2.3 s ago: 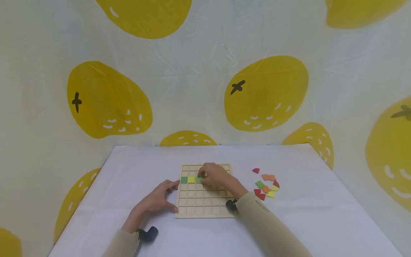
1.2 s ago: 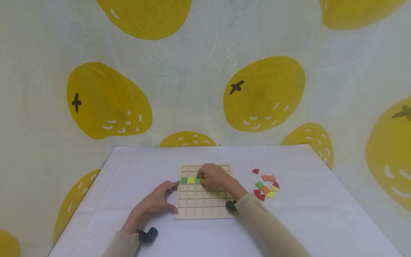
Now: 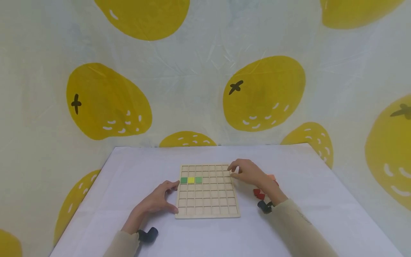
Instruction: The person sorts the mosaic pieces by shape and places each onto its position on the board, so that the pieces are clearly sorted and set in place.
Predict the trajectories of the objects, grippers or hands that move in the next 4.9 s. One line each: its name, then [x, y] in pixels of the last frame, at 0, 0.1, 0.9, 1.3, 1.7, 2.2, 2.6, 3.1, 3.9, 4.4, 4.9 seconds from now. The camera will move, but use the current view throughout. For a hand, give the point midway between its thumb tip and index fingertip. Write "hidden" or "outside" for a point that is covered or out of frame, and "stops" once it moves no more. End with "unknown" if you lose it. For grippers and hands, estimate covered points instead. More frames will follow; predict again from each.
orange square tile: [265, 177] [265, 177] [265, 177] [265, 177] [265, 177] [265, 177] [265, 177] [265, 177] [264, 175] [260, 175] [254, 175]
right hand: [234, 174] [238, 174] [260, 175] [266, 177] [268, 179] [269, 179] [269, 179] [268, 179] [267, 177] [262, 177] [256, 178]

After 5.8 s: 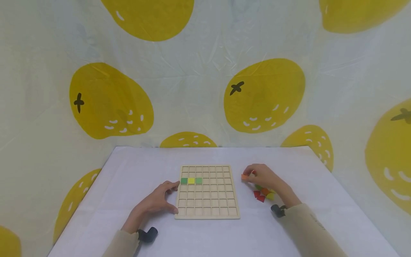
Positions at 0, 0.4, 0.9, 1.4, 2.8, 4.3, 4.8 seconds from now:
orange square tile: [245, 177] [240, 178] [234, 176] [228, 175] [215, 178] [209, 180] [207, 180]
right hand: [247, 179] [243, 179] [238, 177] [232, 177] [217, 180] [211, 181] [210, 182]

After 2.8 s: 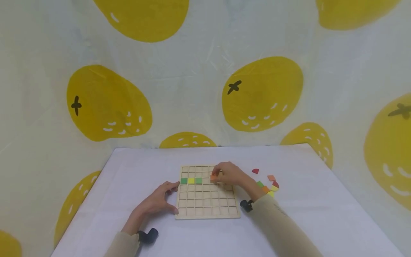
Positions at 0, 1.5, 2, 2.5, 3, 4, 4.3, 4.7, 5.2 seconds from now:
orange square tile: [214, 178] [208, 180] stops

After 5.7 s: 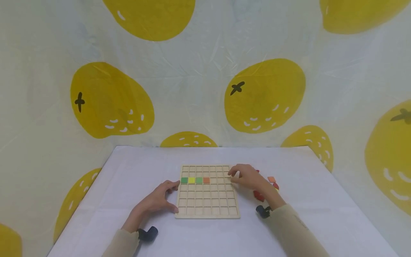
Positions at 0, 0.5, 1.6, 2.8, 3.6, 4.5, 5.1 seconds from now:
orange square tile: [271, 179] hidden [272, 179] [272, 178] [267, 176] [250, 176] [239, 177]
right hand: [234, 178] [249, 177] [276, 179] [275, 181] [270, 178] [252, 178] [242, 179]

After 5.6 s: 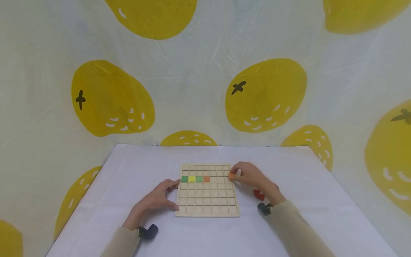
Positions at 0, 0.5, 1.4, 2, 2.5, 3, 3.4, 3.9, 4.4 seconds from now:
orange square tile: [232, 176] [225, 176] [217, 177] [215, 179] stops
right hand: [234, 177] [227, 178] [220, 180] stops

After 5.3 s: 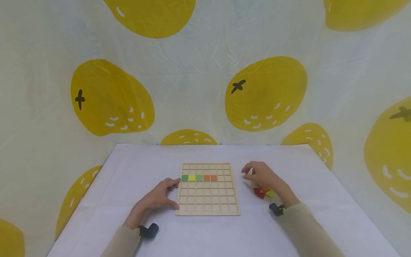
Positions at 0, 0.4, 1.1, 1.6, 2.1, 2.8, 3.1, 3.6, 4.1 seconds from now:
green square tile: [260, 183] [260, 183] [259, 182] [260, 181] [259, 179] [254, 177] [249, 176] [243, 174] [235, 174]
right hand: [247, 176] [257, 179] [263, 185] [264, 184] [263, 182] [257, 179] [253, 178] [247, 176] [239, 176]

